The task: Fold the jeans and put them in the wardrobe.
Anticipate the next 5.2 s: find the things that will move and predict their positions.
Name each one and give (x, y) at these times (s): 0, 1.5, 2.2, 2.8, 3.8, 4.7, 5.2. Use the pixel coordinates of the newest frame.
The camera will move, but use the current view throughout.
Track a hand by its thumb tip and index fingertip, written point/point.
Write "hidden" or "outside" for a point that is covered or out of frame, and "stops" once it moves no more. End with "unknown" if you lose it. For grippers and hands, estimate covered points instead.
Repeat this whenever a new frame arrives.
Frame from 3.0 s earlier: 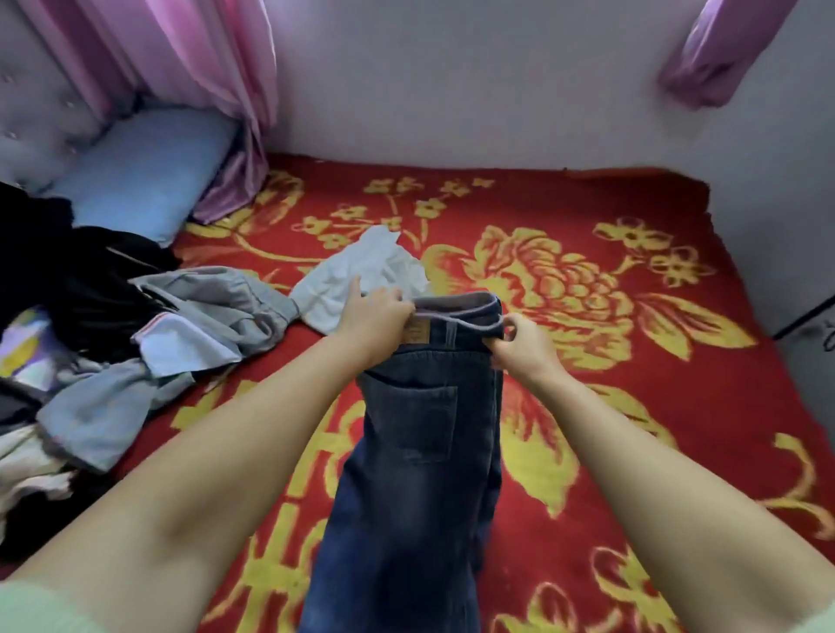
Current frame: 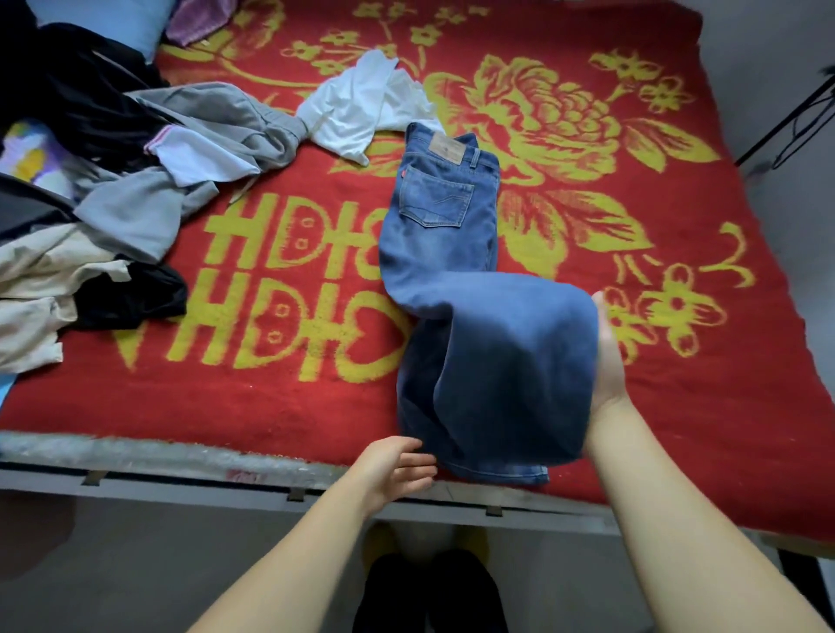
blue jeans: (463, 307) (469, 374) (443, 420) (444, 434) (481, 551) (445, 540) (453, 562)
left hand: (414, 441)/(423, 444) (390, 526)/(421, 511) (410, 553)/(431, 560) outside outside outside outside
right hand: (559, 311)/(527, 325) (574, 391)/(558, 415) (520, 465)/(462, 481) (523, 573)/(482, 573) outside outside outside

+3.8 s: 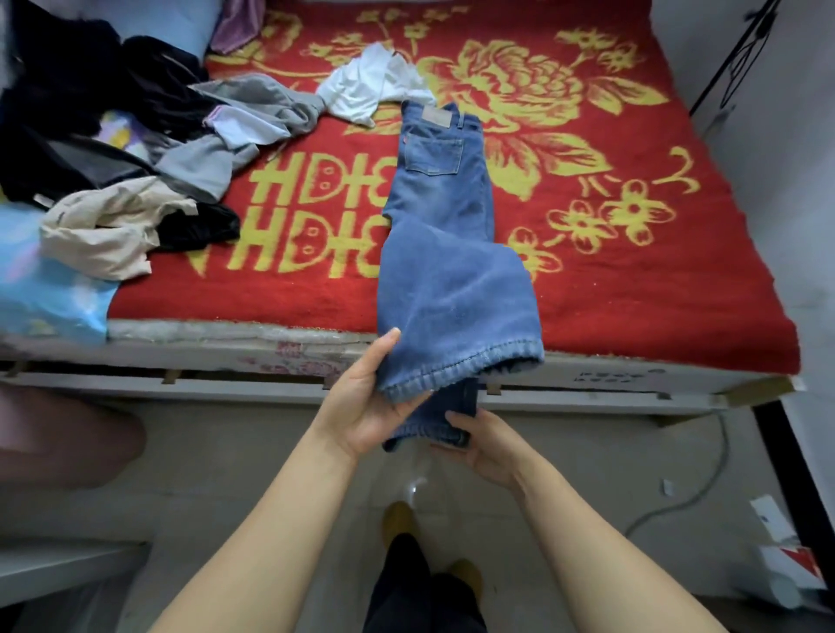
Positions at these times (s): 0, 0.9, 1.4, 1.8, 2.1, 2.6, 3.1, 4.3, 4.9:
blue jeans: (450, 255) (433, 282) (435, 273) (440, 281) (431, 278) (441, 239) (443, 261) (446, 228) (442, 243)
left hand: (407, 337)/(437, 334) (410, 392)/(421, 405) (434, 396)/(439, 425) (415, 406)/(439, 425) (403, 425)/(406, 437) (404, 356)/(408, 369) (419, 417)/(421, 420) (417, 350)/(411, 355) (395, 394)/(430, 362)
right hand: (444, 418)/(433, 406) (460, 404)/(463, 424) (485, 368)/(478, 382) (495, 413)/(506, 438) (467, 445)/(469, 447) (510, 356)/(495, 353) (502, 402)/(499, 409) (507, 336)/(505, 348) (537, 373)/(501, 356)

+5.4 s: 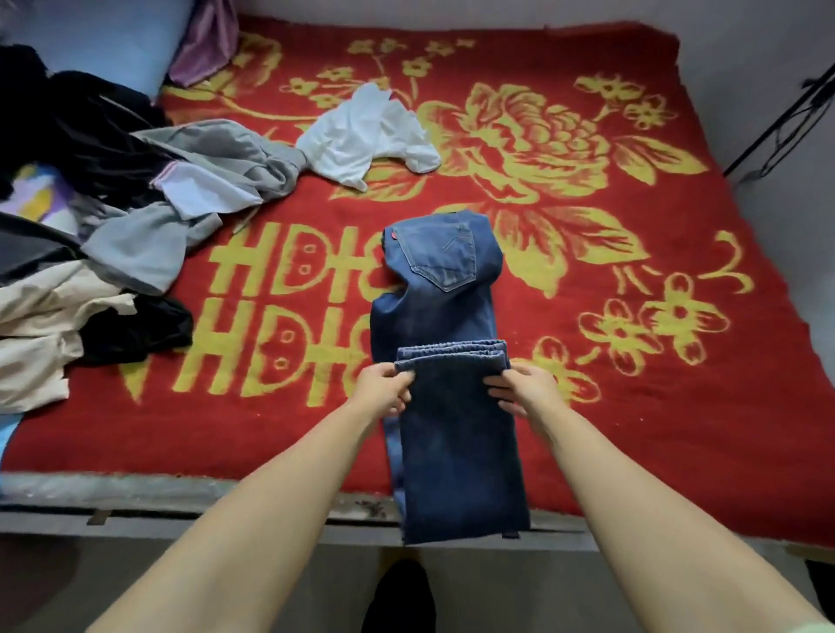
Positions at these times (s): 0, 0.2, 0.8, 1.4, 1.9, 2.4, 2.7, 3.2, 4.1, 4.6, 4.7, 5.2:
blue jeans: (446, 365) (440, 363) (443, 378) (451, 491) (433, 388) (426, 389) (429, 410) (446, 446) (429, 393) (432, 387) (431, 390) (427, 379)
left hand: (409, 375)/(408, 379) (402, 409)/(379, 408) (431, 485)/(419, 487) outside (368, 357)/(385, 378) (397, 455)/(345, 463) (406, 470)/(384, 493) (384, 457)/(380, 488) (426, 385)/(410, 355) (432, 439)/(430, 389) (411, 488)/(428, 423) (390, 456)/(416, 394)
right hand: (505, 378)/(494, 366) (490, 409)/(511, 398) (493, 473)/(492, 477) (521, 619)/(527, 610) (501, 359)/(481, 380) (472, 430)/(483, 449) (469, 451)/(480, 473) (510, 464)/(518, 487) (440, 372)/(457, 348) (462, 425)/(457, 387) (464, 481)/(458, 416) (472, 438)/(451, 393)

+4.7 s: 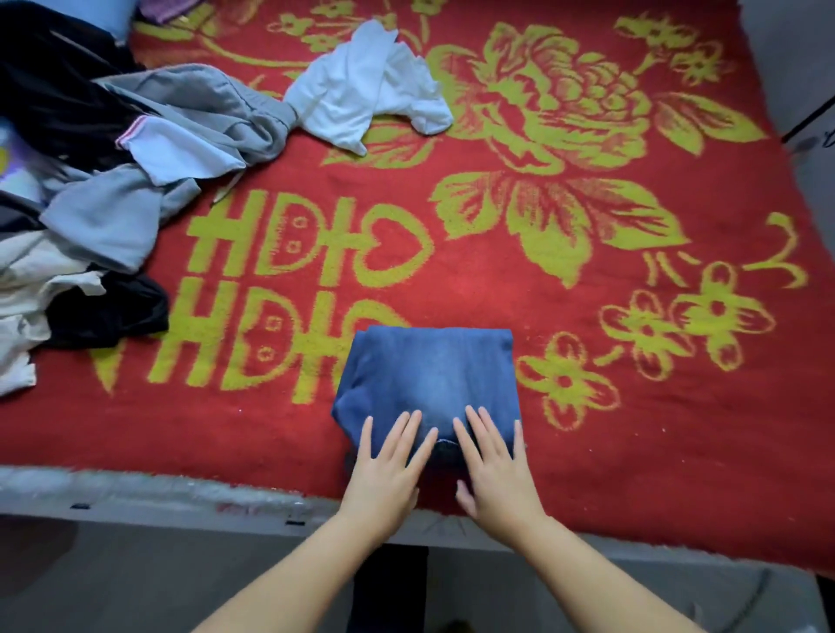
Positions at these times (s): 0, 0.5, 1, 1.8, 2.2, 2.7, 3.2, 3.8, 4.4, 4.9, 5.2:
blue jeans: (431, 394) (427, 381) (395, 283) outside outside hidden hidden outside outside outside outside
left hand: (404, 505)/(425, 433) (382, 463)/(414, 395) (361, 328)/(377, 287) outside outside unknown
right hand: (464, 500)/(459, 426) (474, 445)/(453, 394) (459, 352)/(434, 305) (16, 618)/outside outside unknown

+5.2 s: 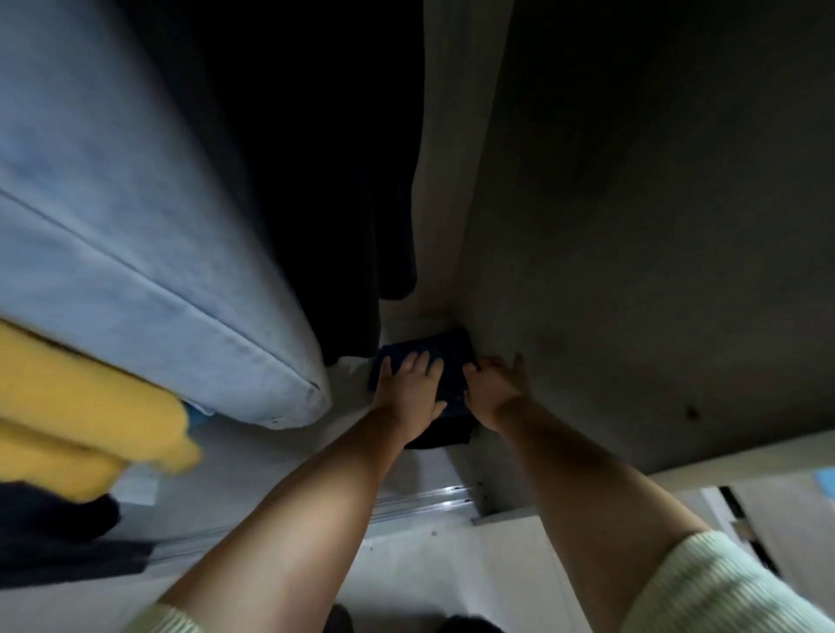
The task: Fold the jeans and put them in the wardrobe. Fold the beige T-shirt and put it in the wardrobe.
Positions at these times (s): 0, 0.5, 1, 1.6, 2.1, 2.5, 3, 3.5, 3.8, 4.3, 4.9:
left hand: (442, 397)/(436, 349) (439, 461)/(424, 437) outside outside outside outside outside outside outside outside unknown
right hand: (468, 385)/(469, 361) (493, 422)/(507, 419) outside unknown

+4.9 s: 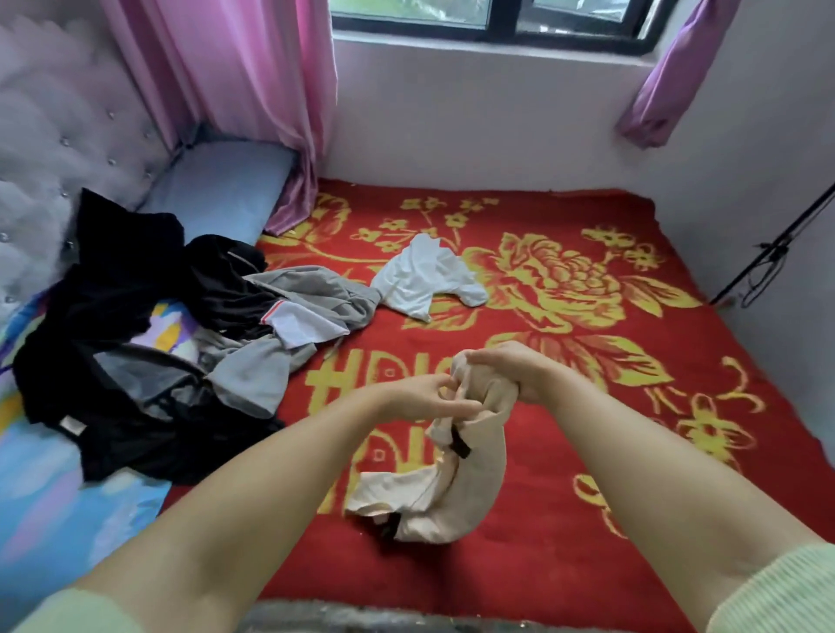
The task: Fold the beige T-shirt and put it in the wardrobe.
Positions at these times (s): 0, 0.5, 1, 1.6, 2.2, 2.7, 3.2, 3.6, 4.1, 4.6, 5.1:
beige sleeveless T-shirt: (459, 463) (451, 391) (454, 288) (493, 340) (430, 331) (416, 304) (469, 338) (412, 316) (433, 268) (439, 286) (435, 326)
left hand: (481, 403)/(464, 396) (394, 281)/(403, 289) (345, 140)/(359, 138) (471, 260)/(461, 228) (428, 210)/(437, 214) (396, 193)/(401, 190) (457, 229)/(468, 205) (425, 144)/(436, 124) (333, 103)/(339, 87) (305, 71)/(337, 86) (362, 107)/(352, 122)
right hand: (463, 358)/(467, 374) (544, 324)/(541, 314) (586, 249)/(584, 262) (500, 173)/(492, 182) (473, 271)/(457, 263) (465, 253)/(459, 252) (443, 196)/(445, 188) (496, 298)/(496, 301) (601, 112)/(598, 127) (617, 144)/(606, 147) (564, 166)/(564, 172)

